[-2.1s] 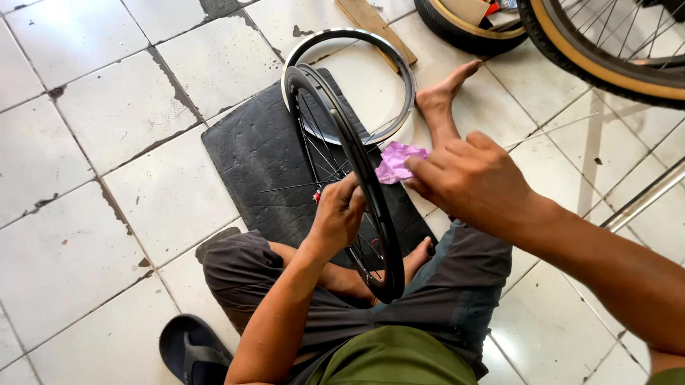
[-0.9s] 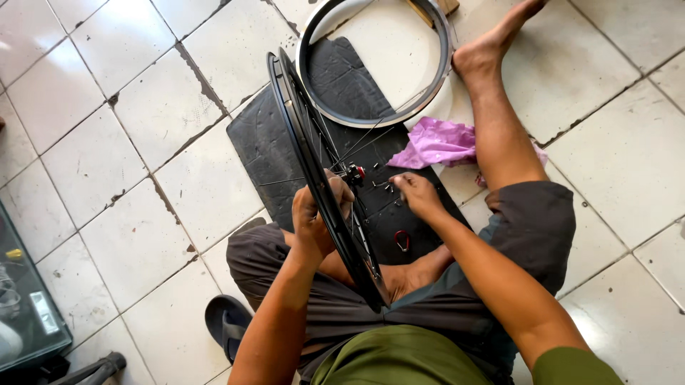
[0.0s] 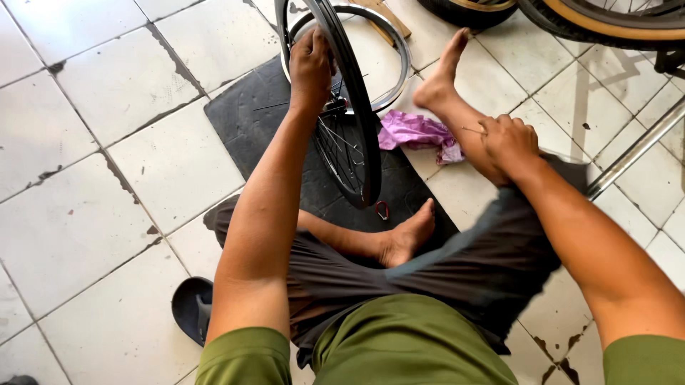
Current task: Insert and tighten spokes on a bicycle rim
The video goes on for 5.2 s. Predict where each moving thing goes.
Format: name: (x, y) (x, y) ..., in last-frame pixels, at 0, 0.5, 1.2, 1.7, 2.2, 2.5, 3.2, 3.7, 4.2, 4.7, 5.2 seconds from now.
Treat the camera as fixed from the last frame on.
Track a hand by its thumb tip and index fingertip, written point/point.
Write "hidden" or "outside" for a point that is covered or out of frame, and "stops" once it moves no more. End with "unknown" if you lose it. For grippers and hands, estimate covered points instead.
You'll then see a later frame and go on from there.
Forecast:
black spoked bicycle wheel with red hub: (332, 98) (329, 92) (326, 118) (371, 95) (347, 102) (329, 104) (352, 105) (355, 98) (352, 100) (351, 98) (348, 104)
long thin metal spoke nipple tool: (479, 130) (439, 231) (390, 198) (417, 187) (407, 186) (404, 199) (418, 201) (413, 201) (416, 196) (421, 191) (422, 200)
left hand: (321, 26)/(331, 55) (300, 18)/(313, 21) (303, 65)/(319, 87) (344, 74)/(344, 90) (271, 111)/(279, 126) (343, 121)/(344, 103) (364, 112)/(367, 104) (367, 103)/(362, 105) (366, 104)/(360, 108) (364, 101)/(362, 92) (369, 100)/(366, 98)
right hand: (485, 132)/(482, 123) (442, 231)/(446, 238) (390, 192)/(389, 193) (400, 178)/(404, 160) (387, 177)/(390, 157) (383, 191)/(380, 168) (396, 194)/(392, 175) (391, 196)/(390, 176) (394, 193)/(392, 174) (399, 189)/(396, 168) (400, 194)/(400, 175)

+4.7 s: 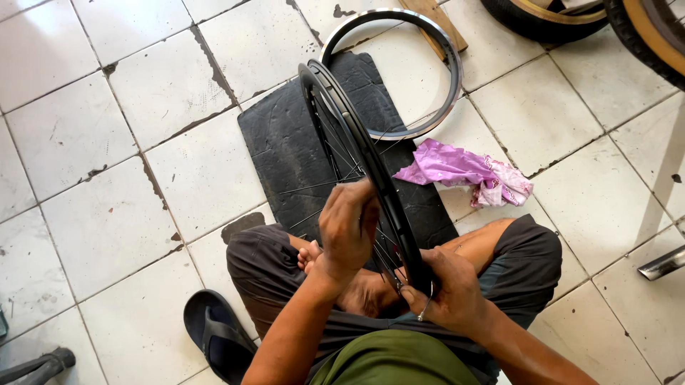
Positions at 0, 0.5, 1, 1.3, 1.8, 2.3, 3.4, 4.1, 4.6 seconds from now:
black spoked bicycle wheel with red hub: (364, 182) (361, 184) (356, 187) (361, 188) (365, 189) (353, 196) (360, 191) (366, 186) (370, 190)
long thin metal spoke nipple tool: (429, 298) (431, 301) (427, 301) (426, 302) (429, 298) (426, 306) (444, 305) (453, 304) (456, 304)
left hand: (375, 195)/(374, 183) (381, 196)/(379, 191) (375, 192)/(371, 185) (378, 192)/(372, 191) (383, 197)/(377, 192) (368, 201)/(368, 204) (389, 204)/(385, 202) (383, 202)/(379, 207) (388, 209)/(394, 200)
right hand: (405, 289)/(407, 261) (407, 289)/(412, 263) (404, 287)/(409, 261) (400, 288)/(405, 258) (402, 285)/(407, 258) (402, 288)/(404, 264) (420, 292)/(418, 264) (426, 289)/(425, 263) (431, 291)/(428, 267)

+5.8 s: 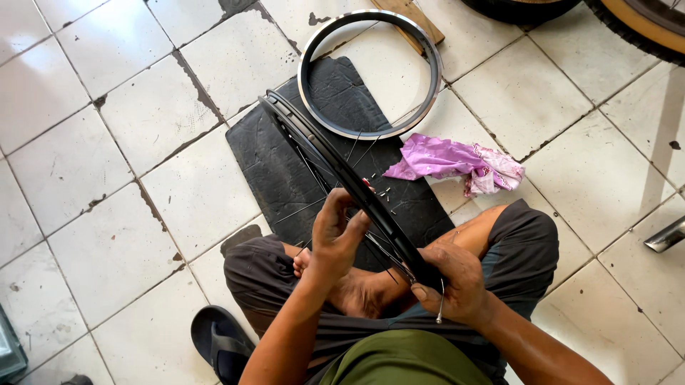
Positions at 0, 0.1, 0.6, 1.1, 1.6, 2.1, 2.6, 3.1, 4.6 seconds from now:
black spoked bicycle wheel with red hub: (350, 195) (351, 195) (352, 197) (356, 192) (349, 200) (350, 199) (353, 203) (351, 201) (342, 206)
long thin metal spoke nipple tool: (442, 296) (443, 298) (455, 224) (456, 234) (432, 223) (453, 216) (483, 207) (531, 193) (492, 157)
left hand: (365, 210)/(366, 202) (358, 213)/(362, 207) (369, 199)/(372, 197) (366, 199)/(367, 199) (362, 197)/(367, 196) (363, 195)/(370, 194) (365, 193)/(370, 191) (370, 195)/(376, 190) (370, 196)/(361, 197)
right hand: (414, 287)/(413, 260) (416, 287)/(415, 260) (444, 230)/(436, 224) (449, 216)/(445, 205) (439, 215)/(428, 200) (430, 233)/(420, 223) (480, 191)/(481, 186) (462, 195)/(475, 188) (384, 193)/(396, 190)

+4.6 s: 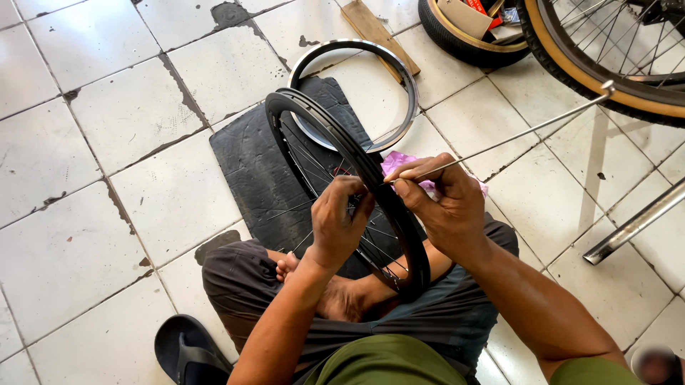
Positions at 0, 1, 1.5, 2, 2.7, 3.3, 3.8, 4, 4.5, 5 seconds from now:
long thin metal spoke nipple tool: (487, 149) (500, 184) (500, 207) (482, 208) (478, 209) (433, 215) (430, 238) (433, 229) (488, 133) (486, 104)
left hand: (373, 189)/(366, 189) (363, 200)/(366, 202) (362, 211)/(369, 208) (364, 209)/(370, 208) (367, 205)/(362, 212) (355, 215)/(356, 213) (350, 218)/(354, 215) (354, 217)/(357, 214) (370, 192)/(372, 187) (384, 185)/(390, 180)
right hand: (394, 179)/(404, 178) (404, 191)/(414, 187) (399, 207)/(406, 206) (389, 198)/(397, 200) (396, 198)/(400, 198) (389, 205)/(392, 207) (387, 211)/(390, 212) (387, 208)/(391, 211) (403, 171)/(412, 170) (411, 174)/(422, 168)

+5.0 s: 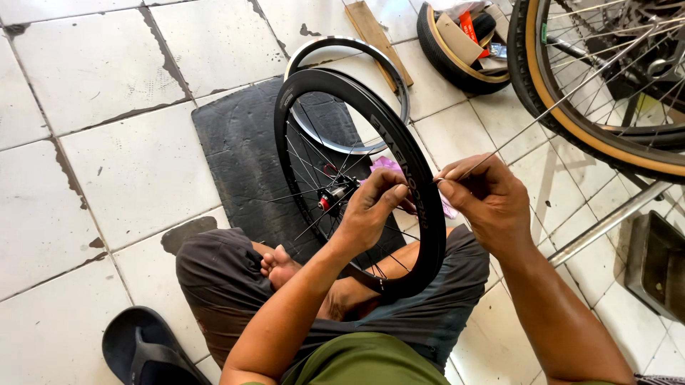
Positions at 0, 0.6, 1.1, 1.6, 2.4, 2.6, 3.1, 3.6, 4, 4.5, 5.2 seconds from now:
black spoked bicycle wheel with red hub: (355, 186) (357, 190) (358, 190) (359, 191) (358, 190) (359, 190) (357, 190) (357, 191) (365, 191) (374, 191) (361, 193)
long thin metal spoke nipple tool: (530, 125) (533, 127) (548, 184) (550, 190) (545, 188) (546, 187) (541, 179) (541, 195) (516, 196) (512, 209) (473, 215)
left hand: (405, 188)/(410, 184) (405, 197)/(407, 192) (402, 196)/(407, 192) (404, 197)/(412, 194) (401, 201)/(405, 197) (401, 200)/(405, 195) (402, 196)/(397, 195) (393, 200)/(390, 197) (389, 201)/(389, 198) (392, 202)/(395, 195) (376, 203)/(371, 210)
right hand: (442, 180)/(453, 176) (433, 193)/(429, 187) (437, 192)/(433, 189) (441, 191)/(435, 188) (437, 195)/(431, 193) (437, 194)/(430, 192) (432, 192)/(427, 191) (425, 197)/(419, 196) (428, 198)/(423, 199) (423, 201)/(417, 203) (415, 203)/(411, 207)

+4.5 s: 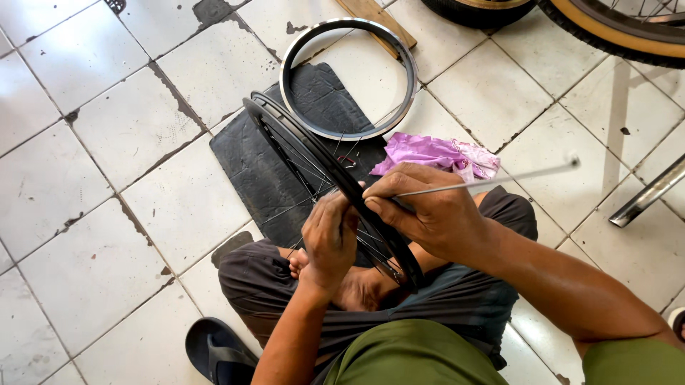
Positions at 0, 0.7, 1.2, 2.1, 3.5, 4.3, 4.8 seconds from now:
black spoked bicycle wheel with red hub: (334, 192) (328, 195) (328, 203) (344, 199) (350, 192) (340, 202) (342, 207)
long thin metal spoke nipple tool: (471, 184) (424, 202) (506, 129) (400, 219) (383, 225) hidden hidden
left hand: (355, 199)/(358, 191) (346, 202)/(342, 209) (373, 202)/(373, 191) (376, 178)/(381, 203) (376, 187)/(379, 204) (361, 214)/(361, 205) (356, 207)/(357, 203)
right hand: (369, 197)/(366, 199) (356, 203)/(356, 206) (403, 176)/(394, 178) (406, 196)/(390, 194) (373, 213)/(382, 215) (398, 223)/(383, 211) (378, 178)/(360, 187)

